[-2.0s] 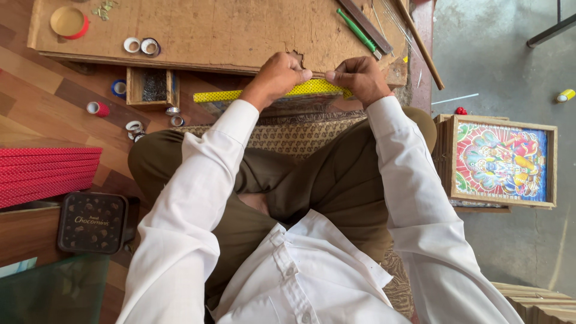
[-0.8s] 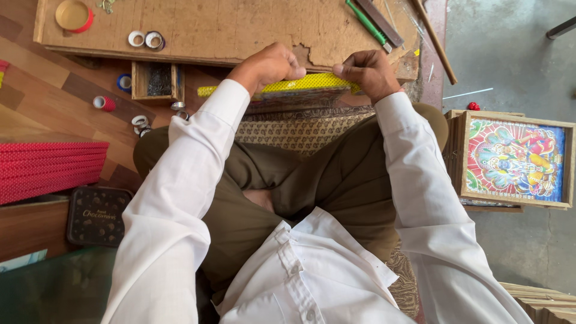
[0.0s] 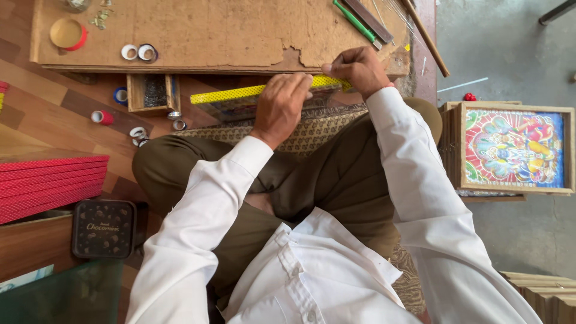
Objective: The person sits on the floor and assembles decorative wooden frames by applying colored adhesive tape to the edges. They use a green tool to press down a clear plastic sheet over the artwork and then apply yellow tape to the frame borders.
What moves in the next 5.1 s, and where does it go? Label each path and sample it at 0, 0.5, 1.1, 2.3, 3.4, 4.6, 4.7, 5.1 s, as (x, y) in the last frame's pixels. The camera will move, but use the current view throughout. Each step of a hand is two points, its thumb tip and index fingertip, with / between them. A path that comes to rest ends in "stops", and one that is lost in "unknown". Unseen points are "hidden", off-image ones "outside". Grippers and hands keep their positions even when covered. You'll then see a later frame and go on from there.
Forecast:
wooden picture frame with deity artwork: (259, 99) (262, 99) (263, 99) (256, 81) (250, 43) (251, 55) (252, 58) (254, 60)
roll of yellow dotted tape: (346, 86) (348, 81) (344, 77) (364, 61) (299, 99) (196, 115) (202, 113) (203, 109)
left hand: (310, 87)/(308, 74) (328, 89)/(327, 68) (339, 76)/(339, 68) (196, 89)/(172, 80) (231, 77)/(213, 71) (212, 112)/(196, 105) (214, 110)/(202, 99) (216, 103)/(209, 98)
right hand: (326, 67)/(333, 73) (354, 60)/(348, 63) (352, 61)/(352, 59) (295, 72)/(295, 56) (308, 63)/(296, 67) (308, 69)/(301, 73) (311, 77)/(307, 73) (305, 87)/(306, 79)

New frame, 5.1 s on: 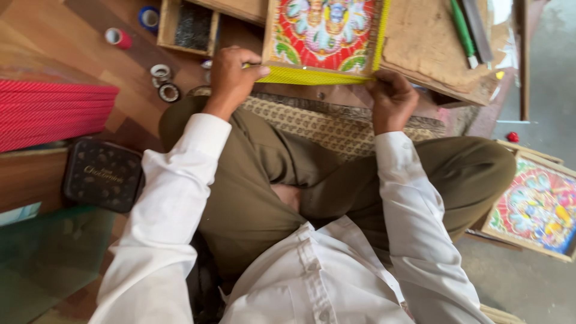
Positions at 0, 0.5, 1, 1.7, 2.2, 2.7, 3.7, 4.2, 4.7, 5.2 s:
wooden picture frame with deity artwork: (324, 31) (324, 36) (325, 38) (330, 2) outside outside (341, 60) (316, 65) (332, 76) (339, 78)
roll of yellow dotted tape: (249, 72) (252, 69) (252, 70) (262, 78) (263, 79) (262, 86) (433, 84) (413, 76) (433, 104) (430, 103)
left hand: (266, 70)/(259, 61) (266, 62)/(260, 62) (266, 63)/(259, 63) (275, 68)/(271, 69) (275, 69)/(274, 70) (279, 71)/(278, 74) (329, 74)/(328, 68) (373, 108)/(369, 88) (396, 57)/(384, 67) (398, 51)/(382, 63)
right hand: (369, 83)/(375, 75) (372, 78)/(376, 78) (372, 78)/(375, 77) (371, 63)/(381, 67) (285, 65)/(293, 58) (291, 61)/(297, 53) (417, 98)/(411, 75) (399, 88)/(395, 70) (408, 90)/(415, 71) (414, 66)/(419, 67)

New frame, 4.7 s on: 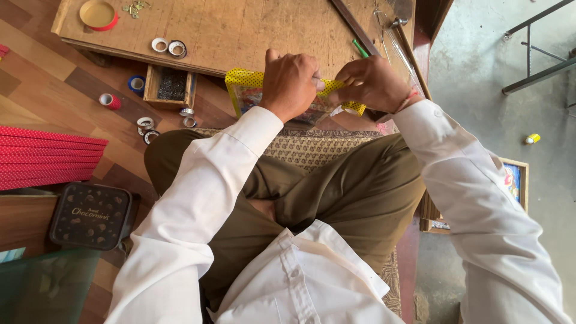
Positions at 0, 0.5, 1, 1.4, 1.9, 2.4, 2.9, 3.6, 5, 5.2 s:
wooden picture frame with deity artwork: (279, 97) (285, 99) (294, 106) (298, 104) (283, 100) (283, 98) (275, 92) (269, 94) (263, 95) (264, 92)
roll of yellow dotted tape: (356, 106) (355, 107) (356, 106) (361, 96) (360, 90) (359, 89) (356, 89) (356, 89) (339, 88) (329, 88)
left hand: (320, 78)/(313, 85) (322, 75)/(312, 83) (321, 73)/(311, 74) (323, 72)/(312, 68) (289, 72)/(284, 66) (292, 66)/(283, 67) (243, 62)/(237, 60) (239, 54)/(239, 60) (211, 67)/(210, 68) (208, 69)/(209, 73)
right hand: (334, 98)/(337, 86) (335, 82)/(340, 84) (335, 78)/(337, 83) (327, 100)/(323, 83) (320, 95)/(321, 77) (302, 92)/(296, 73) (295, 95)/(296, 71) (272, 91)/(266, 69) (393, 77)/(407, 75) (388, 77)/(406, 74)

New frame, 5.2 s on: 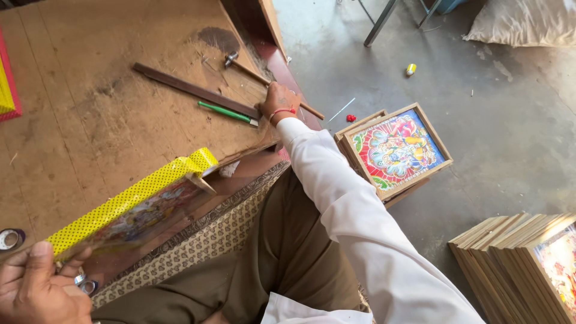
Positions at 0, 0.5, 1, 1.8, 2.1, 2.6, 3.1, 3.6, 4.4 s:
wooden picture frame with deity artwork: (135, 216) (134, 215) (138, 218) (152, 218) (152, 220) (148, 230) (150, 238) (154, 244) (165, 231)
roll of yellow dotted tape: (203, 161) (207, 160) (211, 158) (211, 167) (212, 172) (213, 181) (212, 195) (215, 203) (223, 192)
narrow clear glass strip: hidden hidden (252, 82) (216, 219) (217, 223) (186, 215) (122, 222) (113, 240) (231, 102)
left hand: (43, 249)/(48, 252) (50, 247)/(55, 247) (48, 241)/(53, 243) (69, 244)/(78, 244) (74, 250)/(84, 248) (75, 259)/(88, 258) (82, 270)/(95, 267) (89, 280)/(101, 276) (94, 274)/(101, 269)
right hand: (257, 106)/(271, 93) (258, 107)/(269, 94) (254, 84)/(261, 84) (215, 219)/(204, 189) (213, 228)/(202, 200) (193, 220)/(185, 191) (186, 252)/(171, 254) (166, 272)/(147, 274) (236, 103)/(232, 75)

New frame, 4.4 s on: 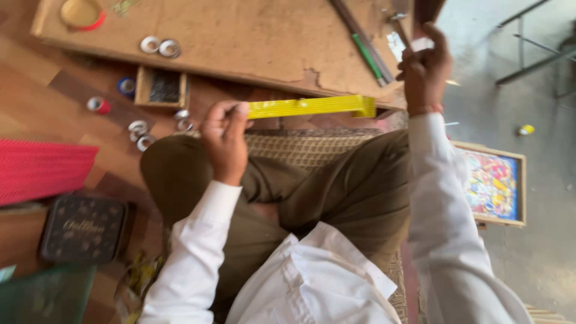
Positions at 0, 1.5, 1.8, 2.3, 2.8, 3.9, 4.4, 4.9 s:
wooden picture frame with deity artwork: (301, 110) (266, 105) (268, 107) (279, 100) (284, 103) (303, 97) (277, 99) (275, 100)
roll of yellow dotted tape: (366, 107) (341, 88) (349, 90) (351, 85) (359, 84) (358, 89) (353, 86) (348, 87)
left hand: (242, 105)/(243, 107) (222, 84)/(222, 87) (232, 83)/(228, 83) (228, 81)/(226, 74) (258, 97)/(258, 73) (309, 87)/(308, 74) (326, 80)/(333, 63) (349, 90)/(348, 77)
right hand: (405, 50)/(420, 24) (264, 82)/(273, 83) (265, 82)/(274, 81) (263, 105)/(259, 86) (268, 94)/(265, 63) (338, 67)/(340, 71) (360, 65)/(348, 68) (362, 68)/(348, 69)

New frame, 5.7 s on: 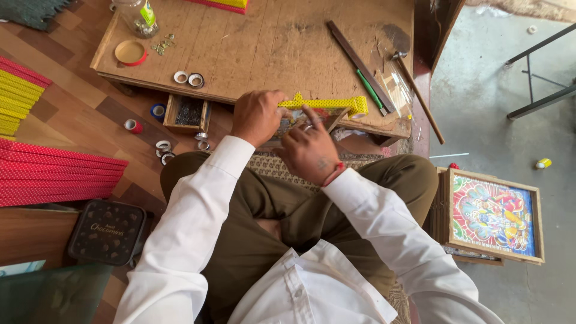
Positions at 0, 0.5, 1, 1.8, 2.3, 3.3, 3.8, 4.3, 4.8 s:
wooden picture frame with deity artwork: (299, 117) (298, 118) (305, 119) (303, 119) (297, 118) (288, 130) (292, 127) (283, 120) (281, 121)
roll of yellow dotted tape: (359, 106) (358, 108) (356, 111) (358, 113) (359, 112) (355, 118) (354, 113) hidden hidden
left hand: (285, 108)/(284, 101) (287, 111)/(293, 92) (285, 114)/(291, 94) (284, 115)/(292, 90) (296, 99)/(293, 96) (288, 101)/(288, 93) (283, 118)/(288, 105) (245, 114)/(239, 105) (244, 117)/(239, 108)
right hand: (279, 149)/(290, 146) (277, 147)/(279, 146) (272, 159)/(271, 148) (272, 146)/(272, 140) (304, 117)/(313, 99) (295, 127)/(291, 110) (300, 120)/(298, 101) (327, 118)/(325, 102) (332, 114)/(328, 103)

